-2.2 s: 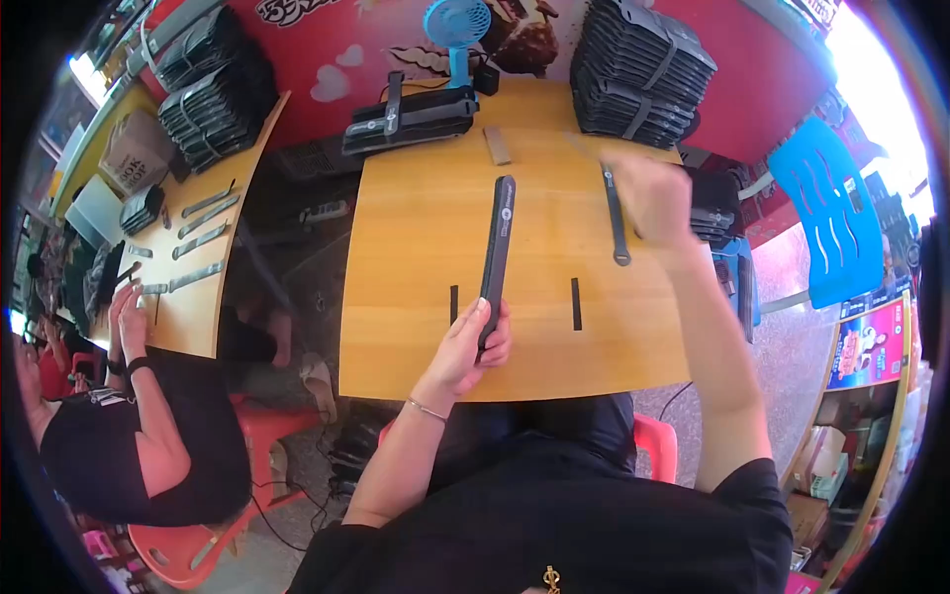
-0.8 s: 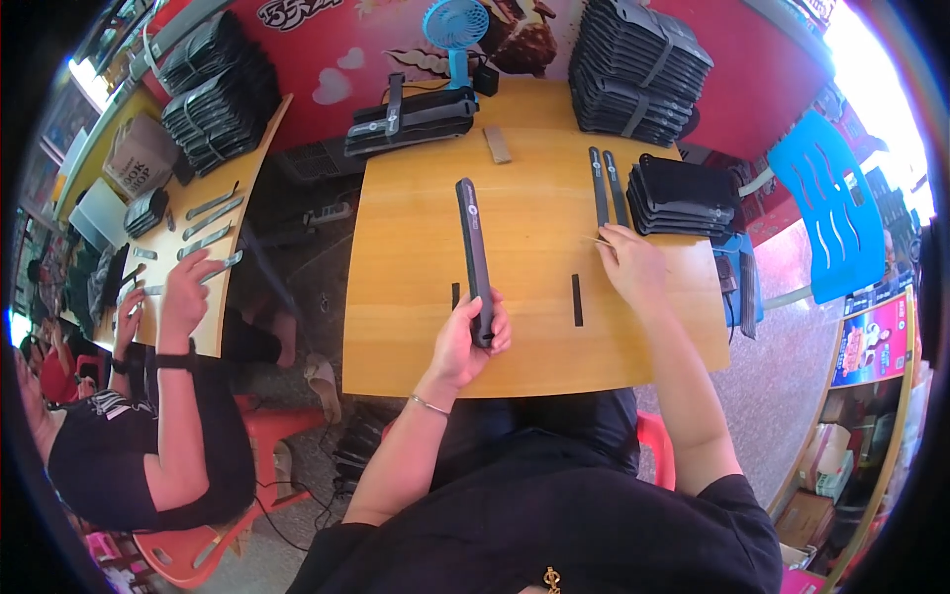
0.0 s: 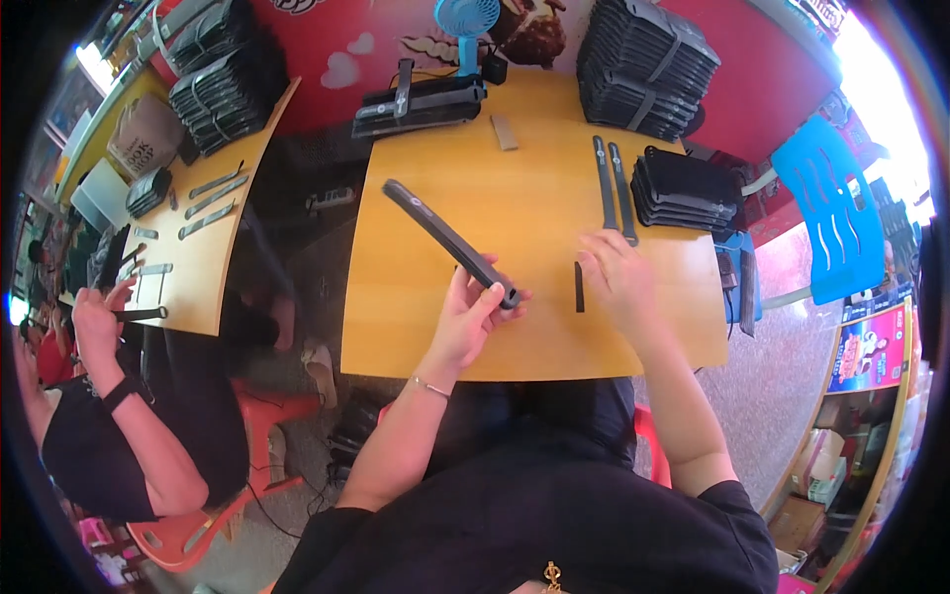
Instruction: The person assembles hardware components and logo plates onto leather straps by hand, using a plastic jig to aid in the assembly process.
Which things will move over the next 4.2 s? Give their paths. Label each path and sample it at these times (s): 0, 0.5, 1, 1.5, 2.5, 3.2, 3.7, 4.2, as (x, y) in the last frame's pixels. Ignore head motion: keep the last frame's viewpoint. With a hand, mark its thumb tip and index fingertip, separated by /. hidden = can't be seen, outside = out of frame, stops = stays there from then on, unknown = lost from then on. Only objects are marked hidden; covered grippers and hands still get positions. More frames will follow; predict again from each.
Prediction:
bundle of black straps: (453, 244) (442, 218) (435, 220) (424, 236) (441, 217) (462, 206) (490, 210) (472, 216)
thin wooden pick: (557, 253) (523, 264) (523, 267) (523, 269) (512, 251) (535, 267) hidden hidden
left hand: (504, 285)/(499, 257) (503, 245)/(493, 224) (501, 245)/(489, 224) (514, 255)/(491, 231) (507, 247)/(487, 231) (527, 262)/(506, 247) (539, 266)/(525, 250) (501, 258)/(505, 239)
right hand: (588, 253)/(589, 234) (545, 281)/(534, 247) (551, 288)/(530, 254) (535, 281)/(530, 248) (528, 262)/(522, 246) (537, 271)/(527, 259) (561, 240)/(554, 233) (567, 290)/(562, 246)

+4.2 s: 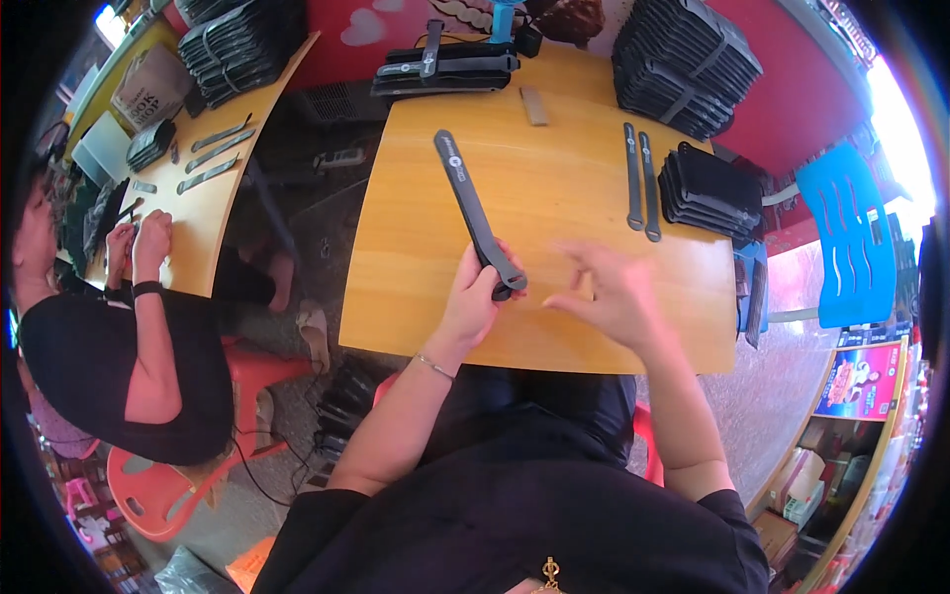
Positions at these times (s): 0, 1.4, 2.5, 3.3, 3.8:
bundle of black straps: (473, 215) (503, 249) (493, 247) stops
thin wooden pick: hidden hidden (590, 189) (592, 139) (616, 223)
black strap with logo: (475, 212) (606, 201) stops
left hand: (502, 257)/(506, 239) (507, 300)/(523, 291) (500, 291)/(519, 283) stops
right hand: (568, 290)/(563, 245) (624, 203)/(617, 192) (613, 206)/(599, 195) (608, 156)/(592, 149) (634, 236)/(624, 235)

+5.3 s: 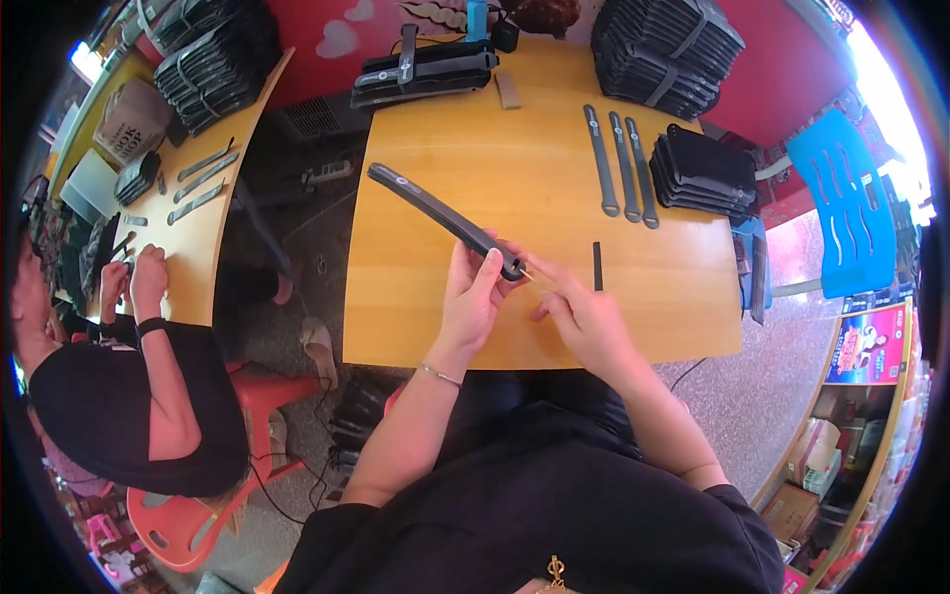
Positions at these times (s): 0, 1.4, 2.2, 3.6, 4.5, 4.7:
bundle of black straps: (447, 218) (431, 243) (435, 244) (561, 213) (481, 215) (506, 215)
thin wooden pick: (528, 275) hidden (520, 259) hidden (523, 251) (557, 168)
black strap with logo: hidden hidden hidden (566, 224) (484, 217) (515, 234)
left hand: (494, 247)/(497, 227) (510, 258)/(490, 243) (514, 257)/(488, 242) (543, 291)/(527, 280) (501, 256)/(512, 256) (512, 257)/(521, 267)
right hand: (553, 295)/(540, 257) (560, 297)/(533, 260) (538, 268)/(537, 255) (593, 209)/(592, 201) (525, 268)/(521, 236) (553, 192)/(548, 185)

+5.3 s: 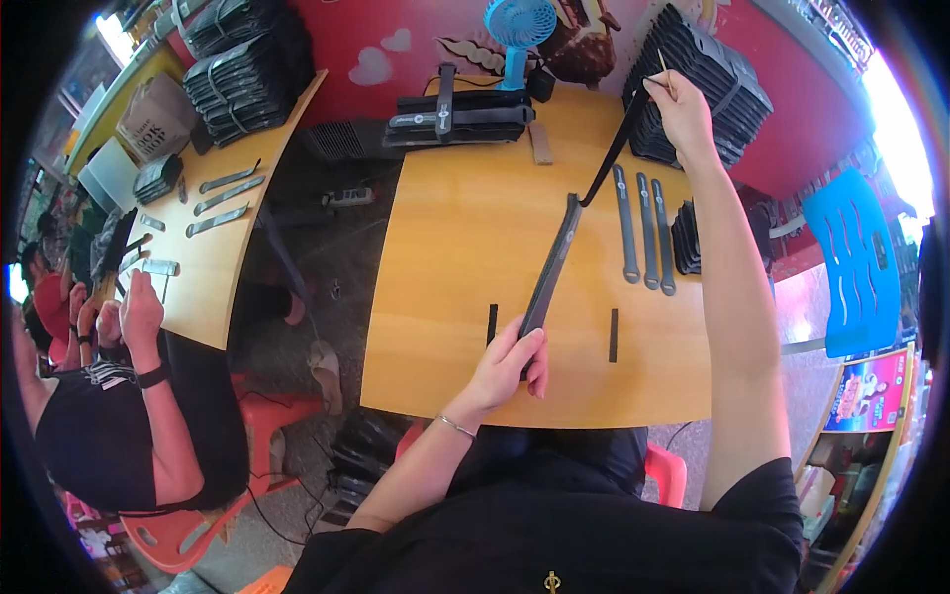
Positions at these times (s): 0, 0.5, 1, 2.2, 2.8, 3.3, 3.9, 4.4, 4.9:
bundle of black straps: (549, 279) (514, 274) (504, 270) (462, 285) (447, 333) (469, 286) (491, 274) (559, 267) (501, 271)
thin wooden pick: (662, 64) (635, 78) hidden (541, 342) (544, 335) (536, 321) (560, 295) (580, 273) (558, 317)
black strap with logo: (613, 148) (615, 105) (598, 210) (607, 217) stops
black strap with logo: hidden hidden hidden hidden hidden hidden hidden (563, 278) (503, 268)
left hand: (542, 325)/(546, 338) (529, 315)/(539, 325) (518, 312)/(535, 305) (529, 317)/(522, 296) (538, 326)/(516, 309) (535, 322)/(516, 311) (556, 341)/(538, 324) (558, 350)/(541, 343) (526, 321)/(533, 307)
right hand: (650, 80)/(652, 83) (640, 94)/(642, 89) (623, 262)/(613, 249) (570, 357)/(561, 325) (554, 343)/(557, 310) (551, 341)/(555, 326) (568, 351)/(562, 348) (596, 293)/(601, 289) (562, 360)/(568, 313)

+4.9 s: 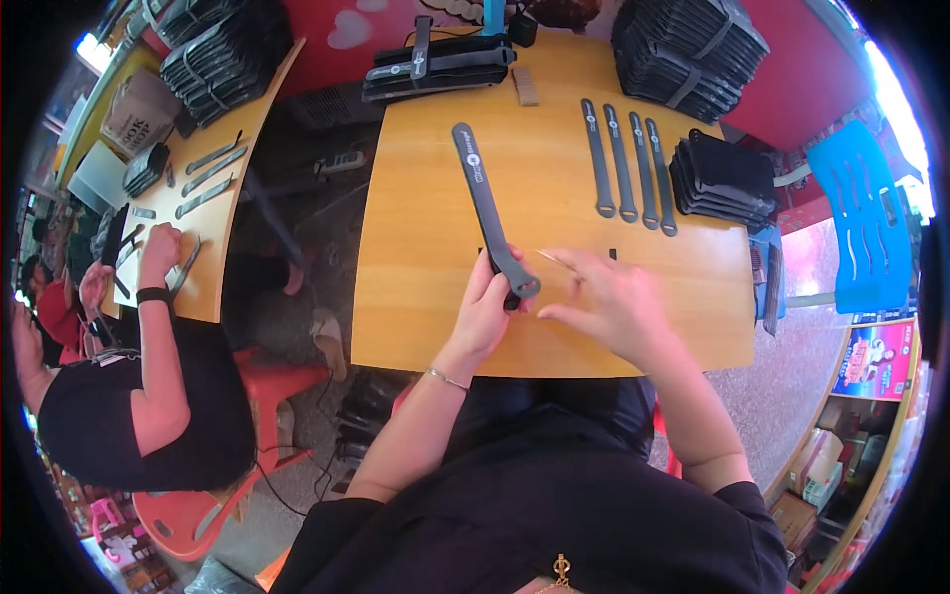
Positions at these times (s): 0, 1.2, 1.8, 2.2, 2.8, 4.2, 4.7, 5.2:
bundle of black straps: (485, 212) (536, 208) (510, 211) (486, 208) (474, 213) (431, 239) (431, 240) (425, 272)
thin wooden pick: (548, 255) outside (575, 40) (570, 76) (562, 128) hidden hidden (534, 278)
black strap with logo: (487, 209) (584, 66) (569, 61) (570, 139) (575, 153) stops
left hand: (516, 264)/(522, 248) (535, 269)/(548, 254) (514, 259)/(539, 248) (502, 249)/(522, 231) (514, 254)/(518, 230) (511, 258)/(503, 242) (512, 257)/(504, 242) (520, 263)/(502, 246)
right hand: (555, 303)/(558, 251) (599, 0)/(608, 2) (590, 56)/(594, 51) (578, 189)/(583, 173) (588, 139)/(577, 128) unknown

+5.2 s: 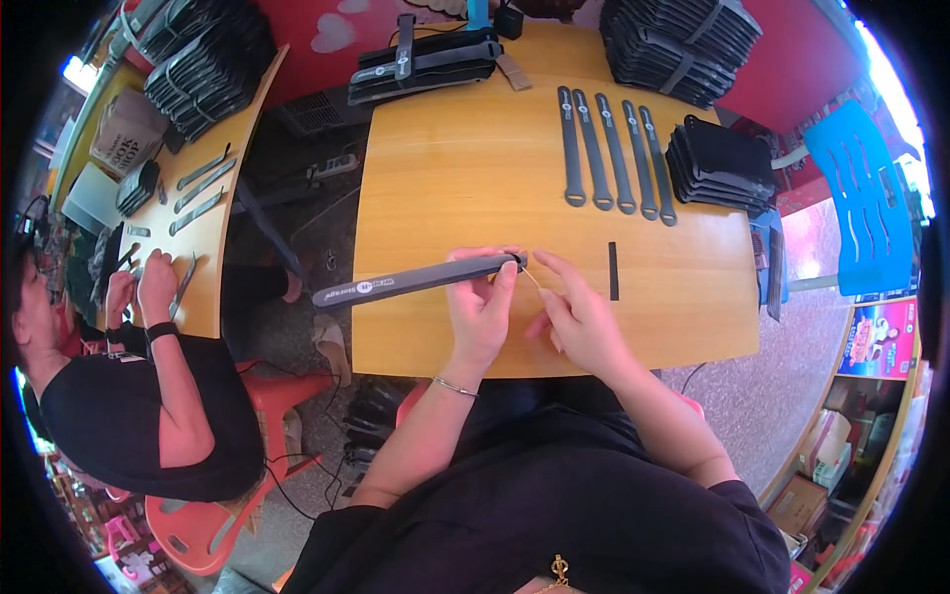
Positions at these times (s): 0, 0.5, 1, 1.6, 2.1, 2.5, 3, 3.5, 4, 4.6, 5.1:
bundle of black straps: (420, 278) (426, 294) (446, 315) (444, 311) (441, 265) (463, 224) (473, 229) (463, 236) (456, 237) (469, 245) (487, 240)
thin wooden pick: (531, 278) (538, 279) (535, 276) (538, 277) (526, 261) (529, 278) (541, 284) (548, 282) (555, 279) (534, 269) (515, 260)
black strap with logo: hidden hidden hidden hidden hidden hidden hidden hidden (461, 237) (472, 246) (490, 249)
left hand: (517, 263)/(497, 247) (521, 266)/(499, 252) (524, 268)/(504, 257) (530, 272)/(511, 259) (520, 267)/(503, 251) (516, 265)/(501, 263) (548, 287)/(531, 270) (544, 281)/(548, 290) (547, 280)/(554, 301) (510, 261)/(508, 231) (518, 265)/(524, 230)
right hand: (552, 291)/(542, 250) (554, 288)/(551, 267) (547, 281)/(529, 288) (548, 282)/(540, 278) (549, 279)/(551, 260) (548, 288)/(550, 275) (570, 285)/(562, 282) (564, 294)/(556, 282) (564, 263)/(551, 250) (568, 313)/(555, 284) (527, 251)/(520, 240)

